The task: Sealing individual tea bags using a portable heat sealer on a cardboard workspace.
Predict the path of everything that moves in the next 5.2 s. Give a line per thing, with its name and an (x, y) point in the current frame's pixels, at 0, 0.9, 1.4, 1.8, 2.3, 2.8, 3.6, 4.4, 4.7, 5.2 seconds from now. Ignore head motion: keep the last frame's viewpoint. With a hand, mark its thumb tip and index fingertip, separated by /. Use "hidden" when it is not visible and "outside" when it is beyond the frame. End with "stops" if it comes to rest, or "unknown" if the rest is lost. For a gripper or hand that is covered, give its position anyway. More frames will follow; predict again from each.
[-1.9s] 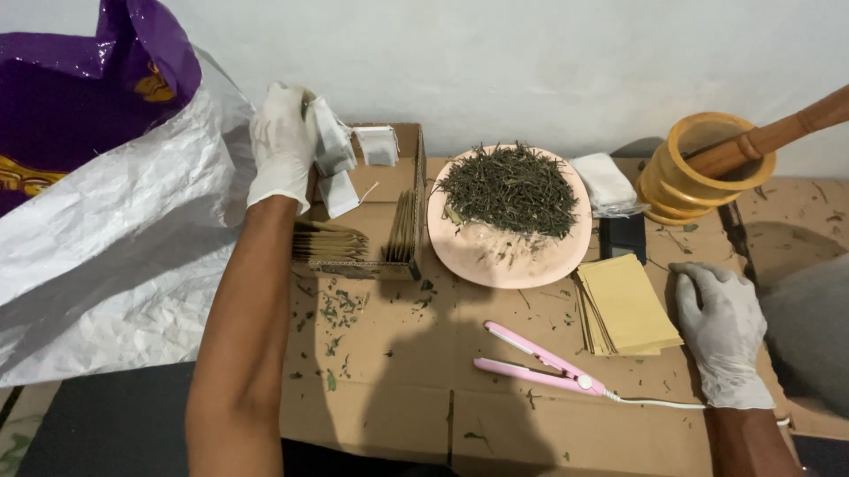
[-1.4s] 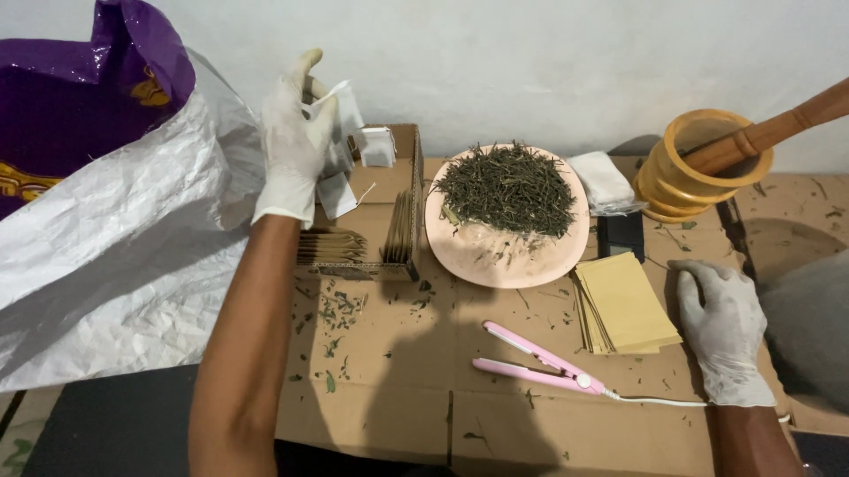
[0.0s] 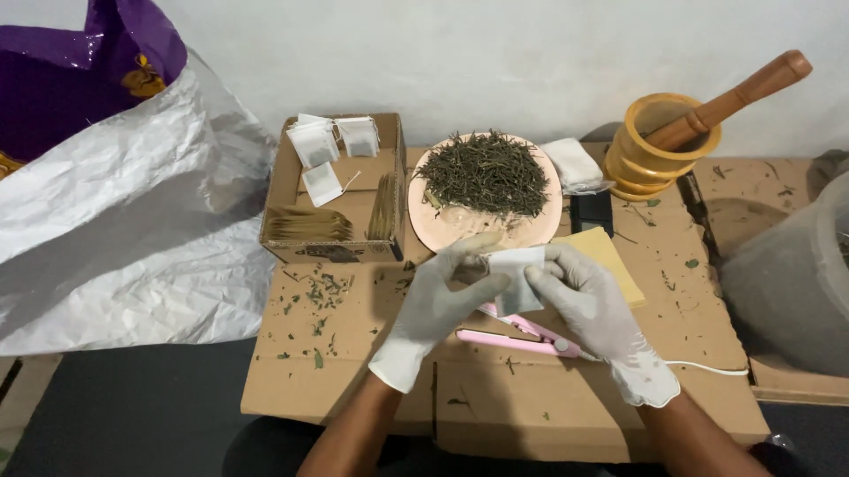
white tea bag: (516, 278) (550, 294) (535, 304) (526, 318) (467, 279) (450, 279) (498, 315) (519, 326) (524, 330) (526, 334)
pink heat sealer: (524, 335) (524, 335) (524, 335) (524, 335) (524, 335) (504, 325) (561, 313) (546, 322) stops
left hand: (516, 287)/(497, 243) (499, 318)/(507, 323) (520, 344)/(513, 273) (520, 340)/(508, 265) (466, 301)/(446, 235) (449, 302)/(428, 237) (489, 336)/(484, 282) (504, 349)/(501, 294) (511, 353)/(510, 296) (513, 356)/(512, 297)
right hand: (530, 273)/(522, 264) (553, 267)/(549, 268) (549, 286)/(540, 286) (541, 296)/(530, 296) (537, 315)/(545, 286) (512, 354)/(513, 296) (575, 337)/(555, 297) (567, 345)/(551, 300) stops

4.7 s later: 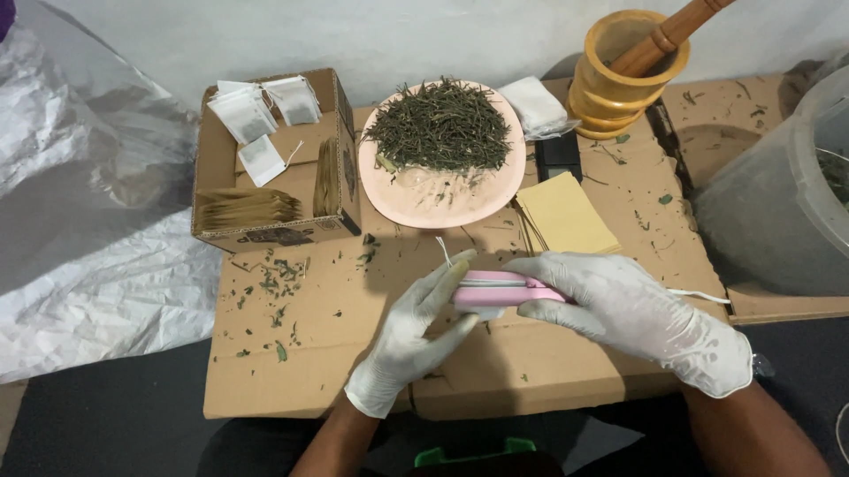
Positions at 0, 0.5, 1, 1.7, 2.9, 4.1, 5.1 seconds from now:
white tea bag: (487, 299) (489, 303) (491, 306) (478, 286) (465, 291) hidden hidden
pink heat sealer: (512, 289) (514, 290) (517, 291) (509, 290) (483, 294) (475, 292) (465, 290)
left hand: (477, 324)/(467, 265) (479, 326)/(470, 266) (482, 327)/(471, 267) (486, 329)/(464, 260) (464, 316)/(455, 274) (460, 306)/(450, 271) (468, 310)/(452, 248)
right hand: (532, 311)/(516, 264) (531, 312)/(515, 269) (531, 310)/(517, 269) (519, 308)/(506, 273) (501, 318)/(491, 279) (488, 305)/(491, 286) (486, 307)/(478, 287)

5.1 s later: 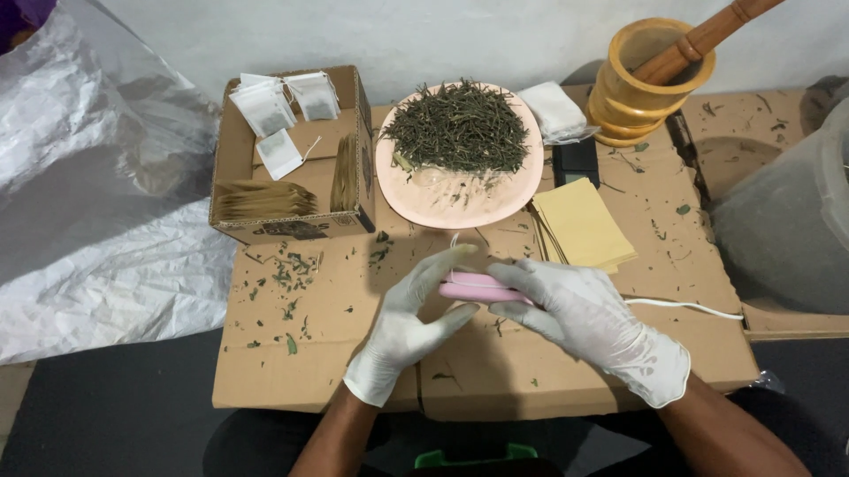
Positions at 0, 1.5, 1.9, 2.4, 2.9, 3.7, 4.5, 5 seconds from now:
pink heat sealer: (496, 289) (503, 262) stops
left hand: (483, 312)/(470, 248) (475, 293)/(470, 288) (473, 291)/(467, 293) (477, 289)/(468, 292) (475, 285)/(467, 290) (478, 286)/(467, 295) stops
right hand: (501, 309)/(493, 289) (504, 271)/(513, 293) (508, 271)/(508, 288) (505, 270)/(506, 289) (503, 269)/(509, 291) (503, 271)/(511, 293) (499, 269)/(513, 293) (501, 271)/(505, 288)

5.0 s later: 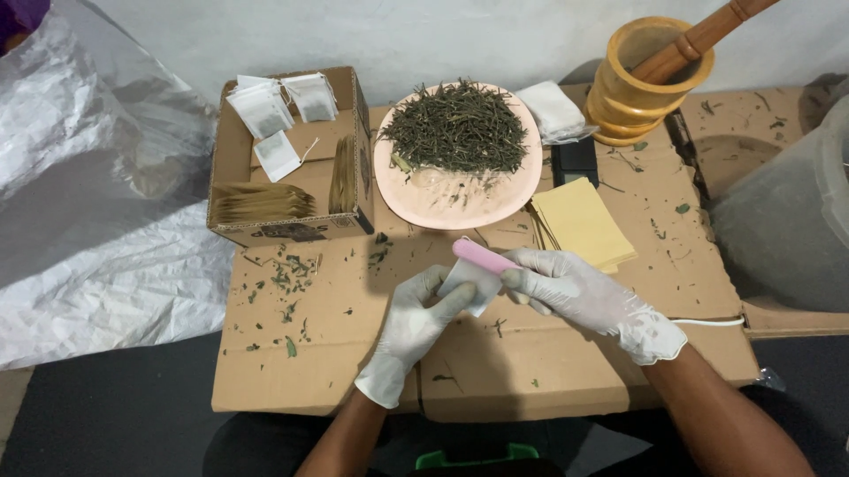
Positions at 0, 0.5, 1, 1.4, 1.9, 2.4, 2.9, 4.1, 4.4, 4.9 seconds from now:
white tea bag: (471, 285) (471, 288) (472, 284) (479, 274) (490, 268) stops
pink heat sealer: (499, 264) (501, 265) (500, 268) (505, 258) (513, 248) (513, 248) (514, 247) (518, 249) stops
left hand: (481, 287)/(467, 297) (482, 291)/(471, 297) (479, 289)/(476, 291) (497, 276)/(496, 275) (506, 270)/(501, 263) stops
right hand: (499, 272)/(504, 289) (500, 286)/(491, 268) (505, 290)/(500, 258) (511, 281)/(507, 250) (520, 268)/(515, 238) (520, 267)/(511, 236) (518, 266)/(514, 240) (523, 268)/(515, 230) stops

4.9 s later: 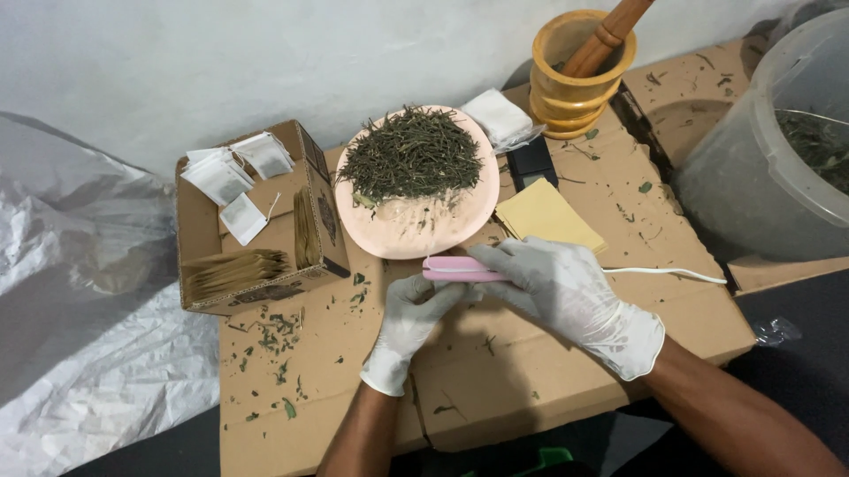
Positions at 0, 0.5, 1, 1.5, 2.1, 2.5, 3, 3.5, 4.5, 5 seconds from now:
left hand: (468, 293)/(468, 283) (462, 290)/(460, 280) (472, 294)/(468, 300) (466, 297)/(458, 311) (452, 299)/(446, 271) stops
right hand: (483, 284)/(472, 256) (483, 294)/(473, 263) (478, 285)/(475, 285) (477, 277)/(471, 274) (480, 300)/(468, 268) (480, 303)/(470, 275) stops

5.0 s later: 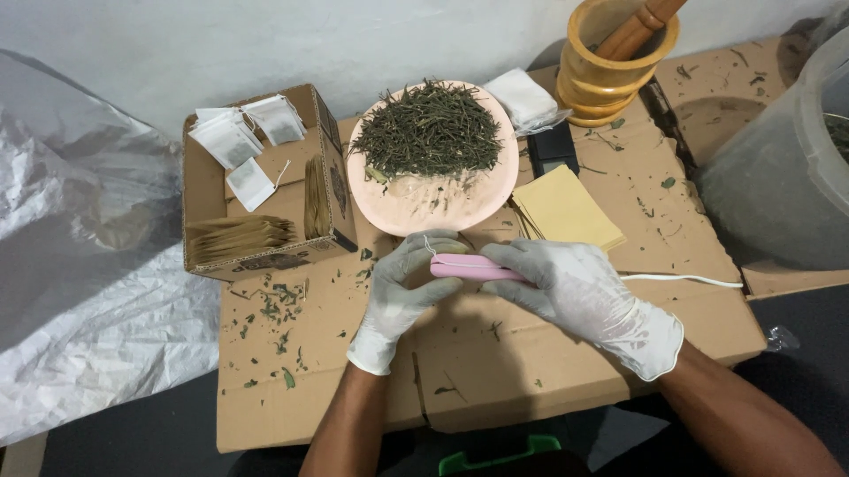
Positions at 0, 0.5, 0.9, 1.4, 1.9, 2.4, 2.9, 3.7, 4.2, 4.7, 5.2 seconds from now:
white tea bag: hidden (467, 278) (469, 277) (468, 278) (468, 278) (409, 239) (398, 232) stops
pink heat sealer: (486, 269) (489, 261) (489, 258) (489, 259) (488, 258) (504, 251) (479, 292) (482, 294) (485, 296) (503, 295) (503, 295)
left hand: (465, 284)/(461, 251) (467, 279)/(457, 232) (456, 275)/(454, 249) (468, 279)/(469, 269) (465, 278)/(463, 269) (398, 241)/(400, 248) (391, 237)/(391, 244) stops
right hand: (493, 289)/(481, 259) (490, 284)/(487, 257) (491, 283)/(486, 251) (488, 282)/(486, 252) (493, 284)/(489, 246) (505, 279)/(499, 233) (483, 311)/(475, 277) (461, 321)/(460, 266) (462, 326)/(469, 272) (602, 266)/(567, 218) (596, 261)/(567, 229)

